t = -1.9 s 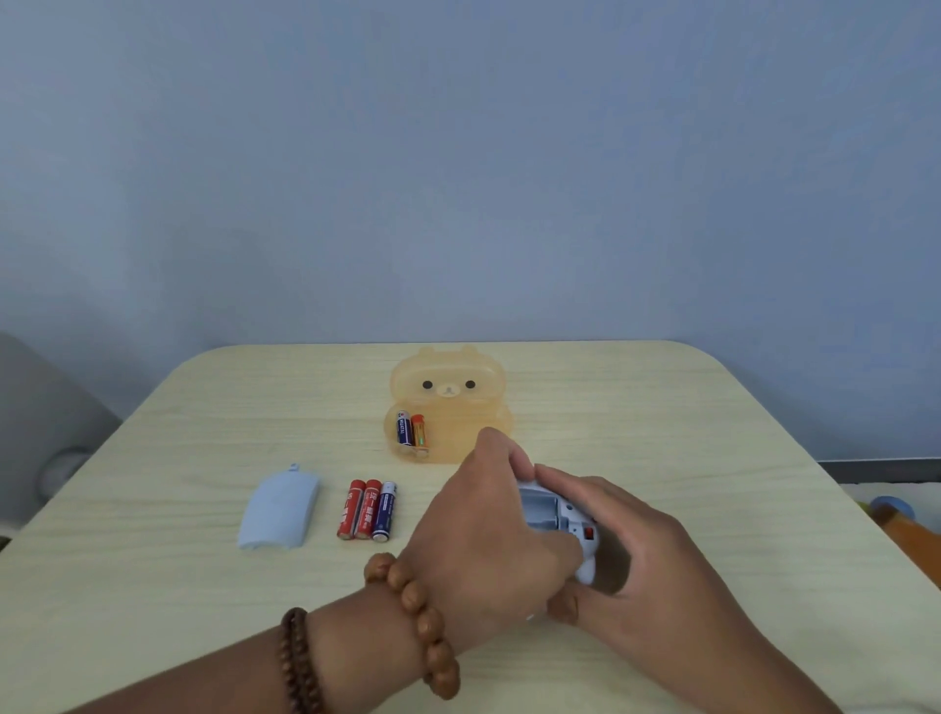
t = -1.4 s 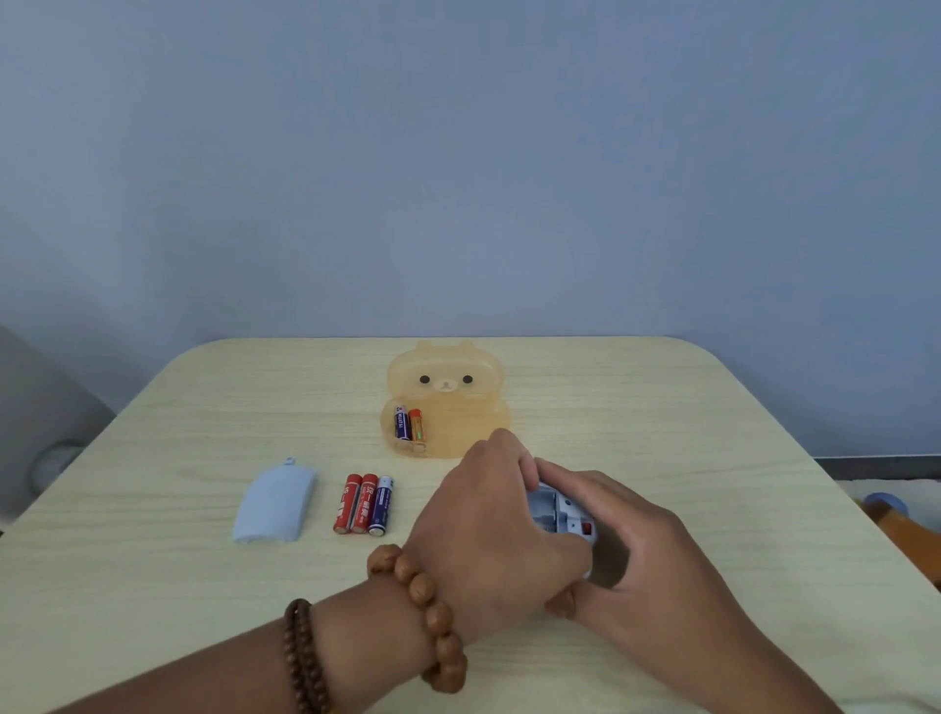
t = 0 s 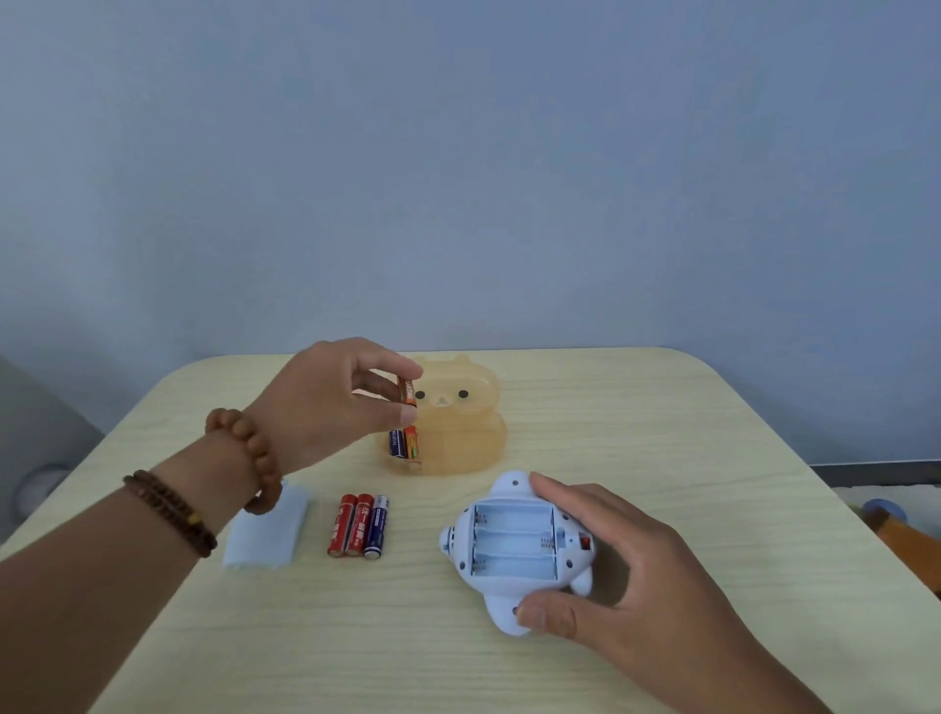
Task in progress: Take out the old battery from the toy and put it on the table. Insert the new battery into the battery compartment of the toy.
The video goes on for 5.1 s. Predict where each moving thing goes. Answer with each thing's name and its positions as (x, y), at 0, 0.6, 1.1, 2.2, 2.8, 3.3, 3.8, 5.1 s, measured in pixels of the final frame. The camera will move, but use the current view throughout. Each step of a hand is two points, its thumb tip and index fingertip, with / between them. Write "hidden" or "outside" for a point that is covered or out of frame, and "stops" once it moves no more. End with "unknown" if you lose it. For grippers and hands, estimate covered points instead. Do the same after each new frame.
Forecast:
orange battery: (406, 393) (436, 443) (424, 446) stops
red battery: (341, 526) (341, 526) (341, 526) (338, 520) (511, 475) (516, 506) (520, 513) (513, 520)
left hand: (415, 417)/(425, 377) (433, 457)/(441, 431) (432, 461)/(441, 435) (340, 556)/(370, 477) (507, 496)/(548, 459) (520, 508)/(565, 500) (521, 518)/(554, 501) (533, 653)/(526, 485)
right hand: (517, 629)/(520, 492) (515, 639)/(522, 479) (518, 631)/(521, 488) (524, 631)/(521, 490) (516, 621)/(520, 485) (521, 612)/(518, 494) (522, 609)/(523, 487) (545, 504)/(520, 503)

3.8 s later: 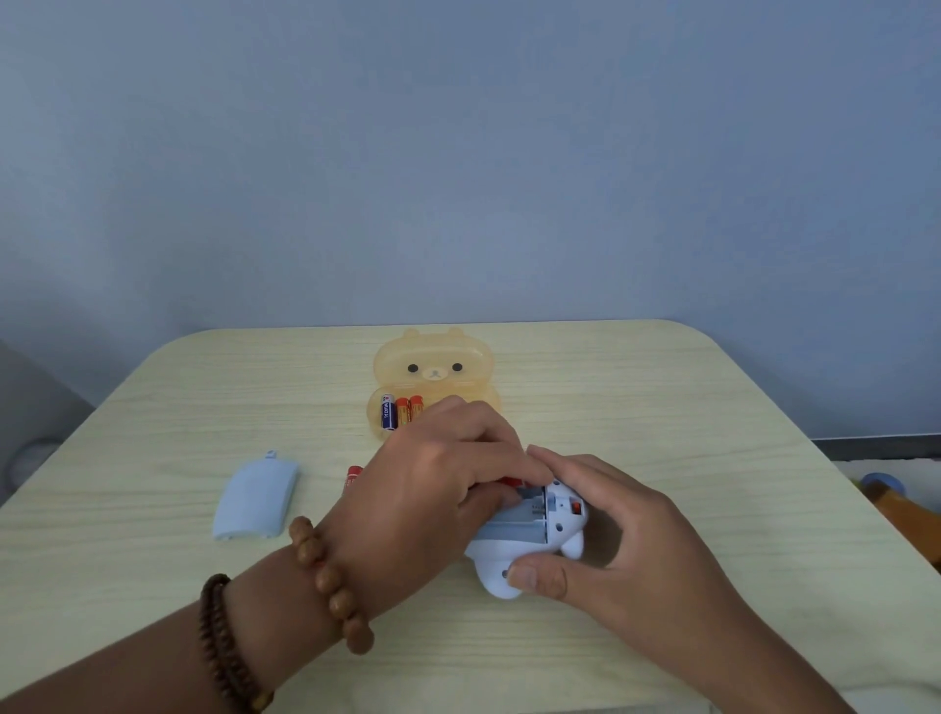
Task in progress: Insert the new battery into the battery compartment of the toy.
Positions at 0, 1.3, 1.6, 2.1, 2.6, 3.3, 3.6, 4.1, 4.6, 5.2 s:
white plastic toy: (523, 524) (511, 521) (509, 517) (507, 522) (500, 525) (505, 528) (514, 527) (517, 527) (508, 525) (499, 538)
red battery: (510, 483) (506, 489) (504, 487) (502, 493) (498, 495) (516, 494) (516, 492) (521, 494) (517, 494) (495, 504)
red battery: (353, 476) (353, 476) (353, 476) (353, 476) (353, 476) (484, 479) (496, 507) (510, 520) (498, 521) (501, 532)
left hand: (513, 488)/(546, 471) (522, 620)/(517, 455) (521, 618)/(515, 456) (513, 624)/(509, 450) (362, 541)/(391, 443) (491, 484)/(478, 487) (494, 517)/(489, 501) (513, 529)/(506, 509) (505, 496)/(497, 461) (488, 520)/(464, 491)
right hand: (511, 578)/(514, 457) (537, 474)/(510, 473) (534, 481)/(512, 463) (517, 593)/(520, 459) (526, 592)/(519, 463) (524, 584)/(523, 463) (521, 581)/(525, 460) (527, 580)/(527, 459) (528, 589)/(522, 465) (524, 599)/(515, 472)

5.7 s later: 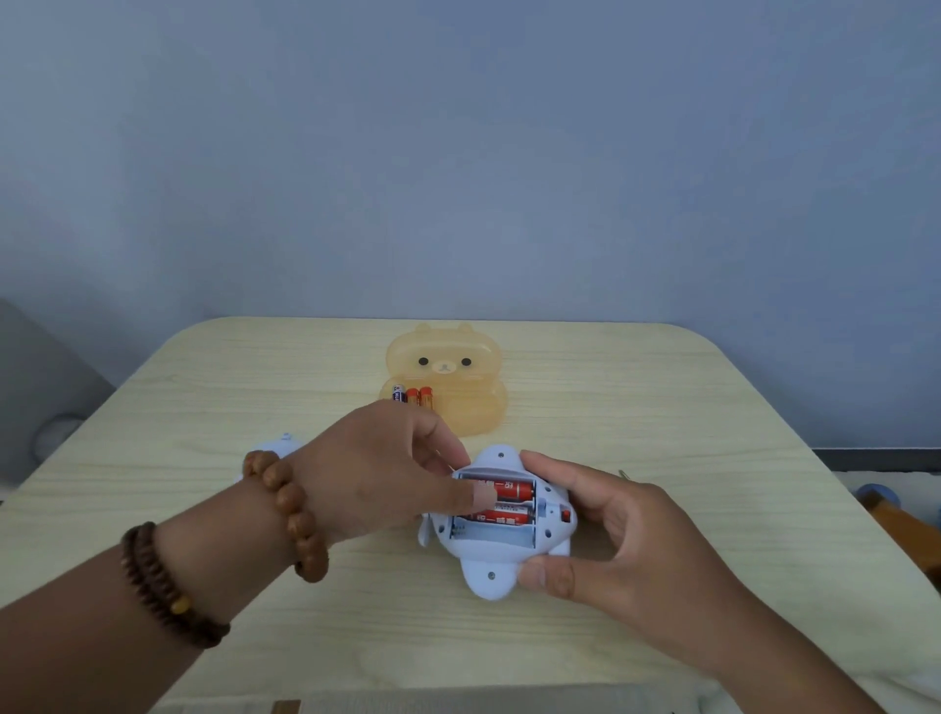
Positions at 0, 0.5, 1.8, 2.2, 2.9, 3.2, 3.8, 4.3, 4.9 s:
white plastic toy: (500, 520) (501, 516) (529, 521) (527, 526) (503, 522) (505, 522) (504, 527) (488, 537) (483, 527)
pale blue battery cover: (279, 448) (279, 448) (279, 448) (279, 448) (279, 448) (279, 448) (279, 448) (279, 448) (313, 446)
red battery: (503, 490) (500, 487) (527, 487) (524, 491) (498, 492) (496, 493) (496, 497) (484, 506) (482, 497)
red battery: (498, 515) (497, 510) hidden hidden (496, 515) (492, 518) (493, 521) (480, 532) (477, 521)
dark blue battery: hidden (384, 474) (499, 516) (491, 520) (497, 536) (489, 540) (484, 547) (476, 557) (471, 543)
left hand: (501, 492)/(469, 473) (415, 515)/(411, 447) (533, 526)/(555, 522) (526, 536)/(533, 525) (514, 593)/(517, 457) (516, 594)/(513, 466) (516, 597)/(516, 463) (479, 567)/(483, 442) (340, 462)/(328, 410)
right hand: (518, 581)/(522, 456) (528, 578)/(517, 470) (518, 581)/(524, 457) (523, 583)/(525, 458) (523, 563)/(521, 457) (527, 527)/(515, 454) (528, 542)/(477, 480) (504, 620)/(503, 472) (505, 588)/(506, 462)

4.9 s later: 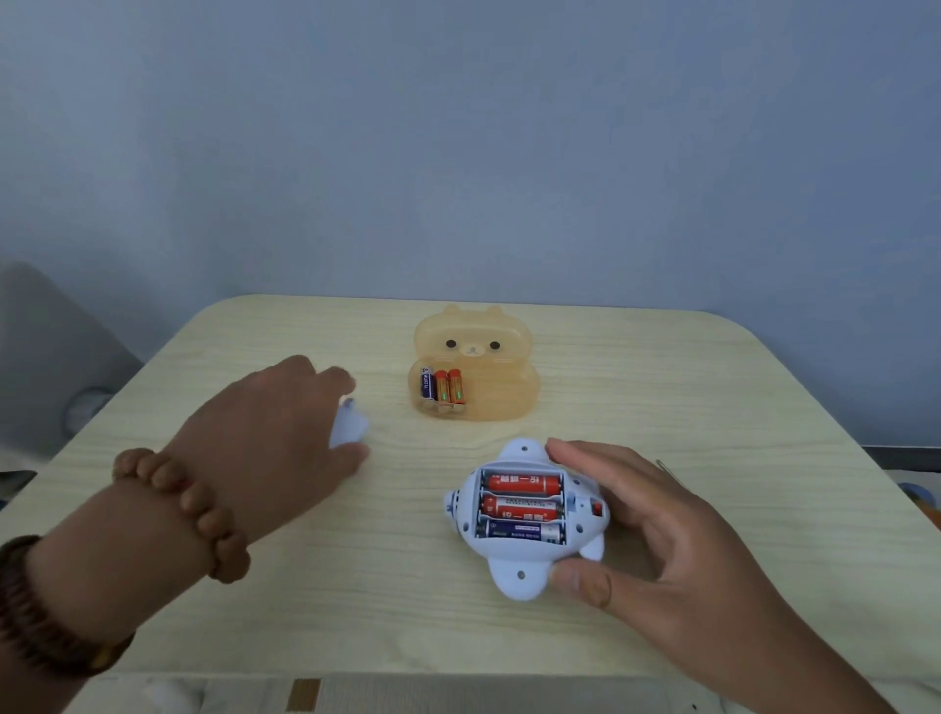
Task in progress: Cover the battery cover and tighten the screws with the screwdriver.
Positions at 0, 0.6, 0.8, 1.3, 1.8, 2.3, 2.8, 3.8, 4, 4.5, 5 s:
white plastic toy: (525, 514) (542, 529) (542, 528) (537, 530) (538, 530) (538, 531) (536, 529) (520, 518) (521, 516) (524, 521) (528, 523)
pale blue battery cover: (346, 425) (541, 489) (534, 495) (522, 504) (522, 504) (532, 503) (529, 500) (502, 503) (504, 502) (510, 510) (514, 512)
small black screwdriver: (665, 470) (665, 470) (665, 470) (665, 470) (665, 470) (665, 470) (665, 470) (665, 470) (665, 470) (664, 487) (652, 494)
left hand: (372, 442)/(358, 390) (564, 545)/(571, 442) (550, 548)/(563, 451) (537, 564)/(553, 464) (544, 552)/(547, 466) (549, 544)/(546, 462) (544, 537)/(553, 459) (523, 545)/(525, 466) (527, 544)/(529, 465) (530, 558)/(533, 473) (533, 559)/(538, 478)
right hand: (549, 577)/(547, 447) (549, 570)/(543, 473) (550, 569)/(546, 467) (550, 573)/(541, 465) (547, 571)/(537, 463) (564, 502)/(537, 467) (575, 479)/(541, 461) (692, 483)/(696, 432) (680, 526)/(698, 520) (675, 490)/(670, 502) (665, 500)/(660, 523)

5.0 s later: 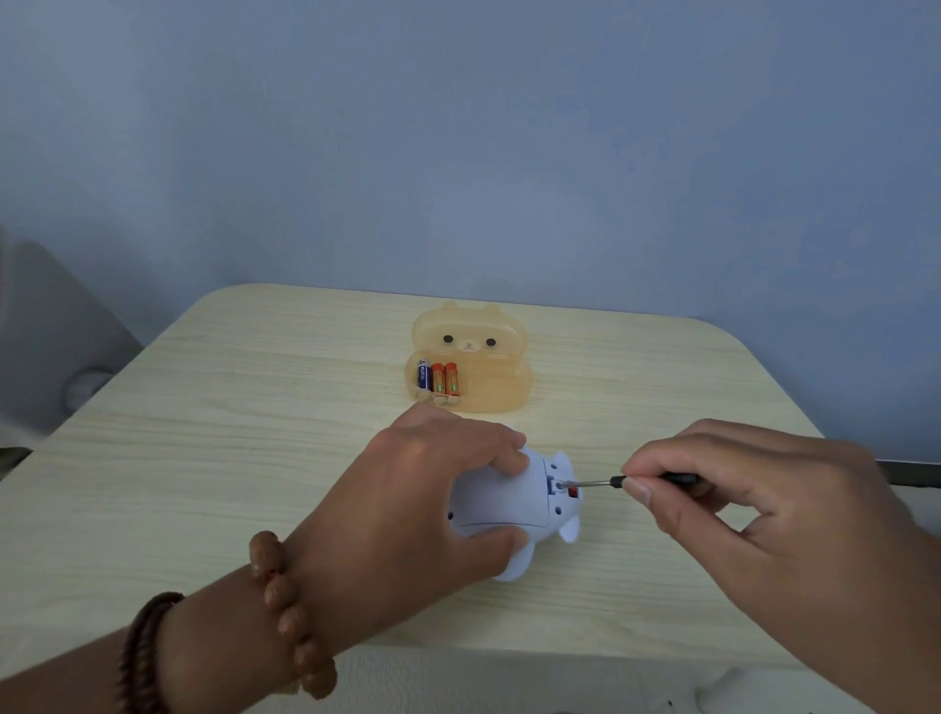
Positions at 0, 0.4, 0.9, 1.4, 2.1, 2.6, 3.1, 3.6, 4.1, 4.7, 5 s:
small black screwdriver: (632, 481) (607, 468) (579, 453) (572, 479) (587, 435) (588, 433) (598, 429) (598, 445) (596, 461) (632, 465) (637, 468)
left hand: (517, 540)/(526, 464) (525, 542)/(541, 459) (520, 534)/(537, 449) (527, 538)/(547, 452) (523, 525)/(537, 448) (521, 525)/(532, 447) (523, 525)/(540, 451) (526, 528)/(539, 452) (521, 525)/(538, 450) (515, 526)/(526, 451) (512, 526)/(523, 449)
right hand: (643, 487)/(637, 507) (565, 457)/(574, 464) (548, 457)/(525, 414) (600, 457)/(523, 421) (534, 432)/(527, 403) (556, 430)/(514, 372) (553, 420)/(540, 382) (560, 441)/(511, 369) (646, 502)/(548, 448) (632, 486)/(638, 490) (589, 544)/(569, 448)

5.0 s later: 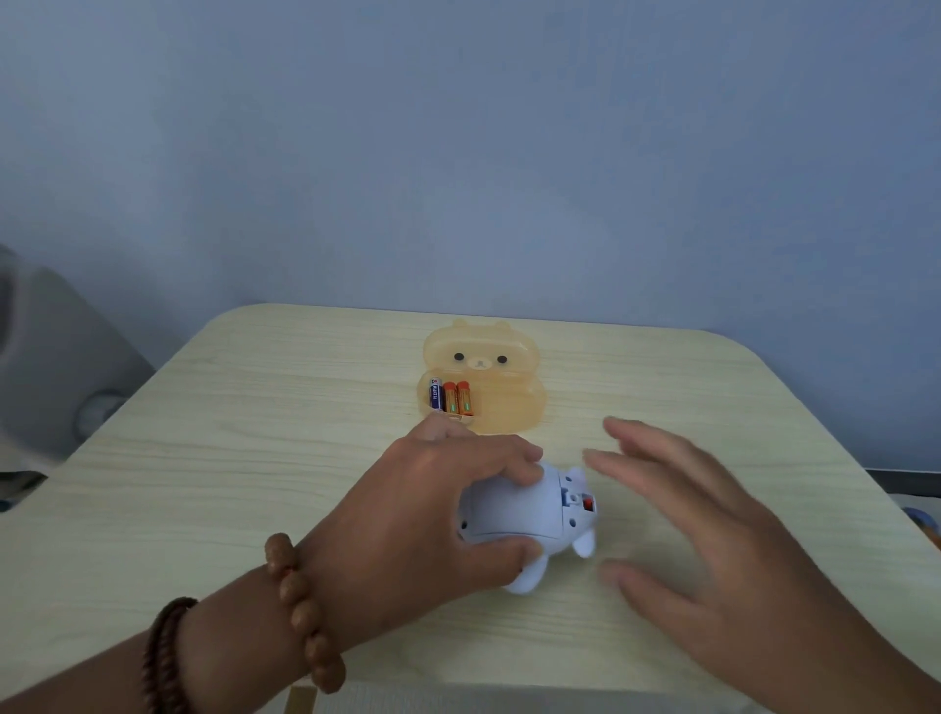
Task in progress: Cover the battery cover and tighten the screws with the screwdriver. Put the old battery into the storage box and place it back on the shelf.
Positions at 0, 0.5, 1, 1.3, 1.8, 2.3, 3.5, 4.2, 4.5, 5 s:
white plastic toy: (526, 517) (533, 499) (485, 495) (394, 288) (379, 310) stops
orange battery: (465, 399) (465, 399) (465, 399) (465, 399) (465, 399) (465, 399) (465, 399) (474, 567) stops
small black screwdriver: (656, 488) (666, 494) (676, 501) stops
translucent orange bear storage box: (481, 378) (481, 378) (481, 378) (481, 378) (481, 378) (481, 378) (498, 528) (497, 563) (492, 564) (488, 566)
left hand: (533, 553)/(542, 472) (515, 589)/(542, 421) (452, 530)/(472, 430) (371, 314)/(375, 261) (356, 323)/(361, 290) (344, 329)/(341, 283) (431, 444)/(432, 420) (425, 617)/(467, 483) (425, 626)/(466, 494) (447, 629)/(468, 501)
right hand: (612, 570)/(588, 470) (586, 475)/(583, 530) (505, 556)/(500, 446) (411, 323)/(407, 266) (391, 337)/(397, 304) (466, 379)/(466, 343) (522, 644)/(538, 546) (507, 697)/(529, 483) (515, 643)/(519, 495) (507, 628)/(524, 513)

